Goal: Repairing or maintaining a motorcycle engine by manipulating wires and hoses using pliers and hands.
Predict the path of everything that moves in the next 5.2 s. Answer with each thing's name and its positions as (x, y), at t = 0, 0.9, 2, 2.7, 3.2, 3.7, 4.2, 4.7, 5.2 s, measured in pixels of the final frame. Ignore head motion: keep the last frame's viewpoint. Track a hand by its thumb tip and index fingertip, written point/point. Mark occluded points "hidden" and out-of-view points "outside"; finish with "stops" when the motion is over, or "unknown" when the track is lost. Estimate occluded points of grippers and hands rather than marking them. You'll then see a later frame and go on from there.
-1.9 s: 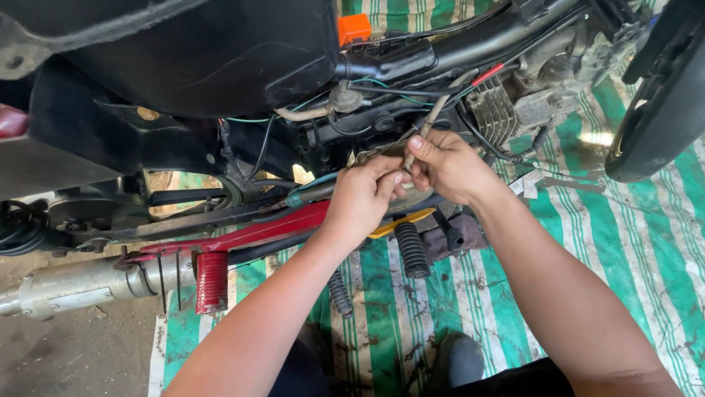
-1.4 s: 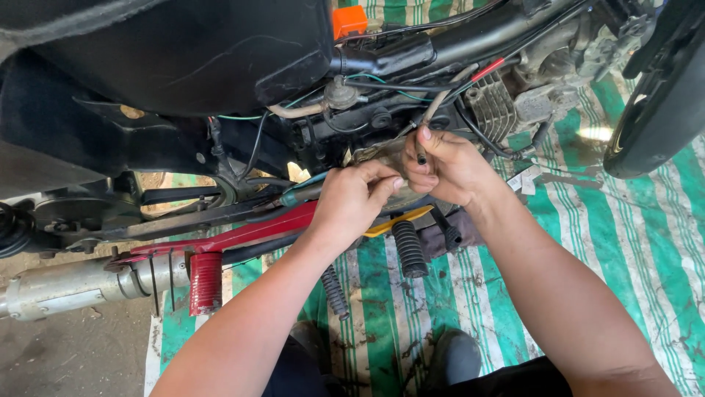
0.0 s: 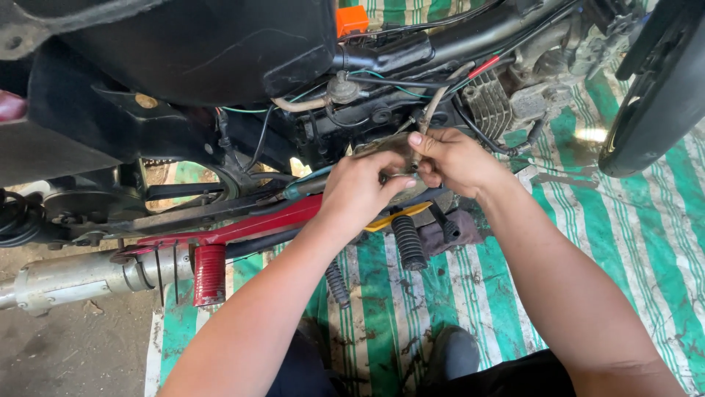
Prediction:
beige rubber fuel hose: (430, 111) (425, 115) (429, 114) (428, 109) (431, 107) (428, 106) (428, 104) (430, 103) (440, 100)
left hand: (406, 181)/(402, 168) (397, 158)/(389, 162) (392, 144)/(407, 163) (406, 163)/(391, 158) (393, 159)/(384, 160) (418, 155)/(417, 141) (421, 149)/(418, 139) (413, 149)/(399, 147) (382, 142)/(386, 181)
right hand: (412, 134)/(415, 157) (399, 132)/(403, 151) (409, 123)/(406, 140) (409, 120)/(405, 139) (412, 116)/(408, 141) (414, 116)/(409, 145) (416, 114)/(413, 140) (411, 120)/(408, 146) (428, 108)/(429, 143)

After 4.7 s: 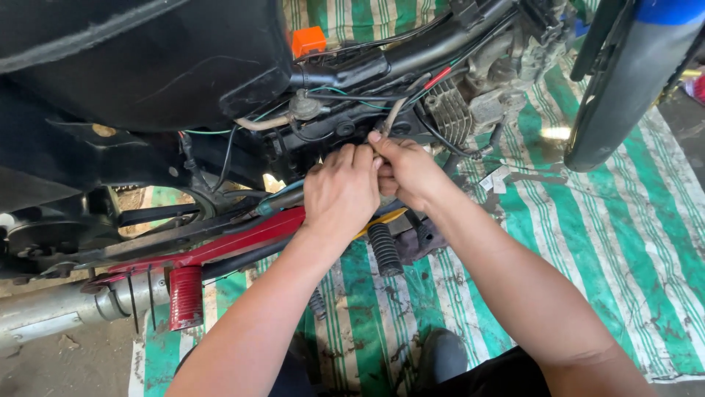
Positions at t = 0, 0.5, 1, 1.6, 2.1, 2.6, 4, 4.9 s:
left hand: (378, 161)/(365, 160) (347, 156)/(355, 193) (340, 166)/(339, 187) (393, 152)/(395, 178) (371, 160)/(358, 172) (380, 186)/(376, 189) (375, 169)/(369, 179) (384, 167)/(379, 188)
right hand: (376, 133)/(375, 158) (390, 121)/(393, 154) (401, 112)/(404, 147) (388, 124)/(385, 157) (382, 132)/(377, 158) (382, 128)/(377, 156) (379, 131)/(375, 153) (381, 129)/(381, 161)

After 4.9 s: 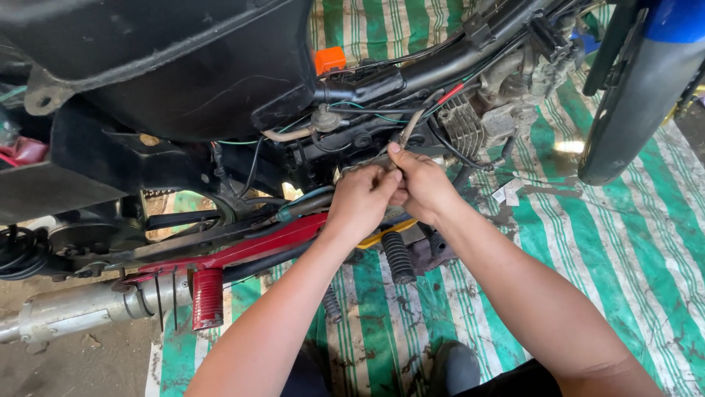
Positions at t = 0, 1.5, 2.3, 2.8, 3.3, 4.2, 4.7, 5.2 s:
beige rubber fuel hose: (409, 129) (410, 132) (407, 126) (402, 139) (376, 125) (393, 140) (388, 134) (391, 127)
left hand: (396, 177)/(390, 197) (381, 201)/(375, 195) (376, 200)/(371, 198) (372, 199)/(368, 198) (357, 199)/(356, 198) (357, 197)/(356, 192) (344, 183)/(337, 169) (354, 207)/(342, 186)
right hand: (392, 141)/(393, 171) (396, 158)/(414, 172) (410, 162)/(389, 149) (389, 152)/(391, 131) (367, 129)/(373, 120) (382, 143)/(388, 137) (380, 139)/(385, 132) (386, 130)/(389, 127)

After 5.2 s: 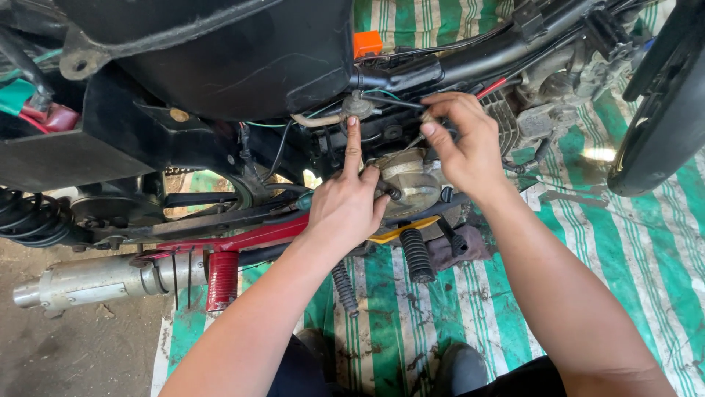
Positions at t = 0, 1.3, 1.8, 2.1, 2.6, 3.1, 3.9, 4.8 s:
beige rubber fuel hose: (428, 118) (394, 135) hidden hidden hidden hidden (418, 126) (418, 126)
left hand: (380, 198)/(370, 176) (346, 165)/(342, 134) (365, 165)/(378, 142) (373, 167)/(397, 152) (396, 164)/(411, 166) (369, 164)/(398, 137) (319, 138)/(333, 109) (290, 120)/(349, 116)
right hand: (423, 120)/(426, 117) (392, 148)/(395, 119) (413, 162)/(407, 99) (439, 175)/(426, 116) (450, 173)/(437, 112) (435, 162)/(420, 96) (453, 172)/(471, 118) (445, 230)/(445, 207)

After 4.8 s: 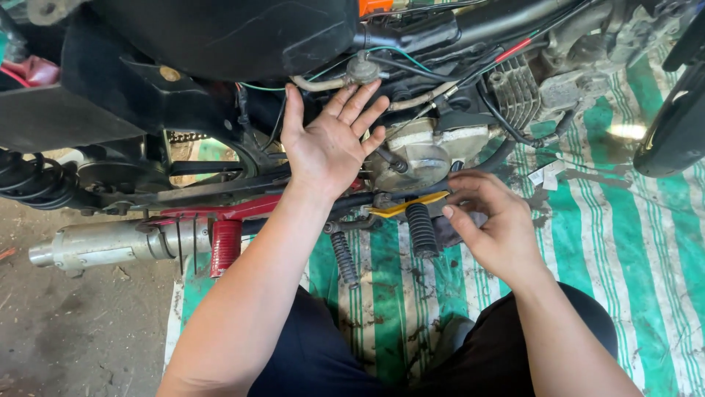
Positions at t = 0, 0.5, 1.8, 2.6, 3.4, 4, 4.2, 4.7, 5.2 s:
left hand: (286, 83)/(352, 82) (285, 83)/(346, 82) (332, 123)/(344, 88) (346, 114)/(356, 54) (338, 105)/(346, 93) (339, 108)/(364, 77) (340, 107)/(367, 76) stops
right hand: (447, 208)/(449, 184) (447, 205)/(447, 183) (440, 219)/(435, 198) (437, 219)/(432, 201) (435, 213)/(429, 198) (437, 212)/(430, 199) (437, 213)/(430, 199) (436, 213)/(428, 201) (431, 215)/(424, 201)

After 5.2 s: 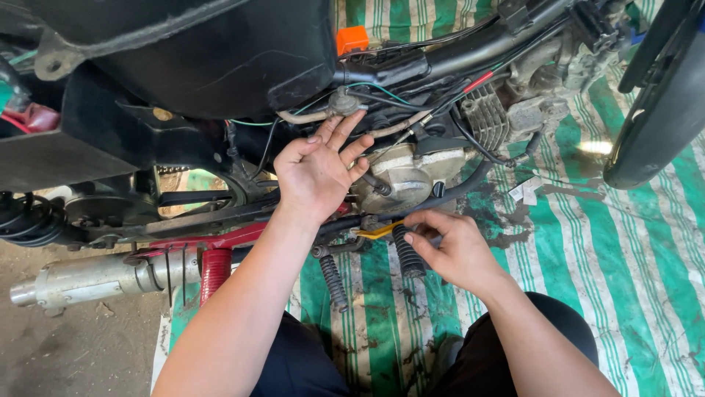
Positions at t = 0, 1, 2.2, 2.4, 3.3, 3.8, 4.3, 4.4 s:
beige rubber fuel hose: (402, 126) (402, 126) (402, 126) (402, 126) (381, 112) (383, 108) stops
left hand: (314, 139)/(342, 110) (366, 177)/(354, 140) (392, 193)/(387, 146) (391, 184)/(394, 144) (334, 154)/(330, 124) (316, 137)/(310, 112) stops
right hand: (412, 237)/(403, 224) (406, 289)/(403, 272) (451, 151)/(451, 130) (446, 151)/(440, 128) (383, 119)/(379, 108) (386, 114)/(380, 103) stops

